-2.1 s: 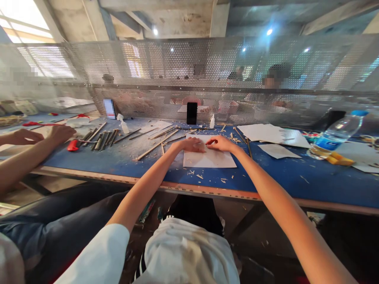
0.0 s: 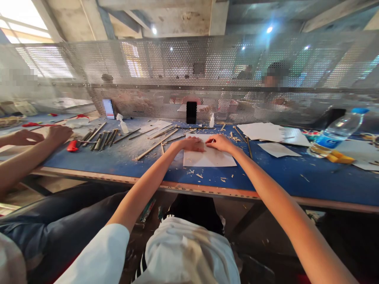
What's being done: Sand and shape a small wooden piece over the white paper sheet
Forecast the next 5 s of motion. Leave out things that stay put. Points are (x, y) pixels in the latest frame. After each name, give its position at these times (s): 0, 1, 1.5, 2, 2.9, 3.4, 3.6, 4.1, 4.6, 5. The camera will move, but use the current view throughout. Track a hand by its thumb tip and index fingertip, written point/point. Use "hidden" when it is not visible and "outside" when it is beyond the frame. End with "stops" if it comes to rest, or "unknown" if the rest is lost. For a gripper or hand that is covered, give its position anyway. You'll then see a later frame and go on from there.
small wooden piece: (207, 144) (206, 145) (208, 143) (208, 145) (209, 147) (207, 139) (207, 136) (207, 135) stops
left hand: (203, 152)/(202, 141) (204, 152)/(203, 142) (203, 152)/(202, 142) (201, 152)/(202, 142) (202, 152)/(202, 143) (205, 149)/(206, 141) (206, 144)/(207, 136) (208, 138)/(208, 137) (207, 141)/(208, 133) (198, 137)/(206, 134)
right hand: (207, 145)/(205, 145) (208, 146)/(205, 146) (209, 144)/(207, 145) (209, 147)/(207, 147) (209, 149)/(208, 149) (206, 139)/(206, 140) (206, 137)/(207, 138) (208, 133)/(208, 141) (207, 138)/(207, 136) (208, 138)/(207, 136)

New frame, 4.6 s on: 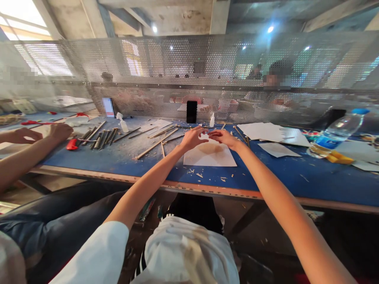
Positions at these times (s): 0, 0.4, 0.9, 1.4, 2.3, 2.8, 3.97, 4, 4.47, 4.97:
small wooden piece: (208, 133) (207, 133) (214, 137) (217, 138) (217, 142) stops
left hand: (207, 141)/(208, 132) (198, 136)/(206, 133) (196, 133)/(202, 131) (197, 137)/(203, 139) (196, 140)/(200, 141) (196, 140)/(200, 141) (196, 142)/(200, 142) (196, 142)/(200, 142) (199, 140)/(199, 141) (201, 149)/(202, 144)
right hand: (208, 137)/(207, 136) (208, 137)/(207, 135) (214, 138)/(213, 138) (218, 139)/(216, 139) (218, 142)/(216, 143) stops

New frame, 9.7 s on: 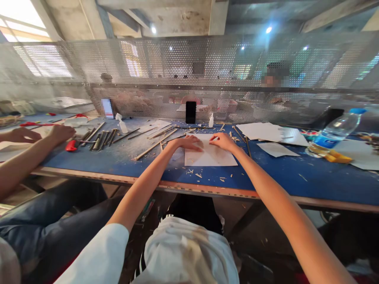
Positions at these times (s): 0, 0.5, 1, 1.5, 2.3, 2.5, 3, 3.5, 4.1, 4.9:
right hand: (210, 143)/(210, 143) (212, 141)/(210, 142) (214, 141)/(212, 141) (212, 143)/(212, 141) (214, 143)/(216, 143) stops

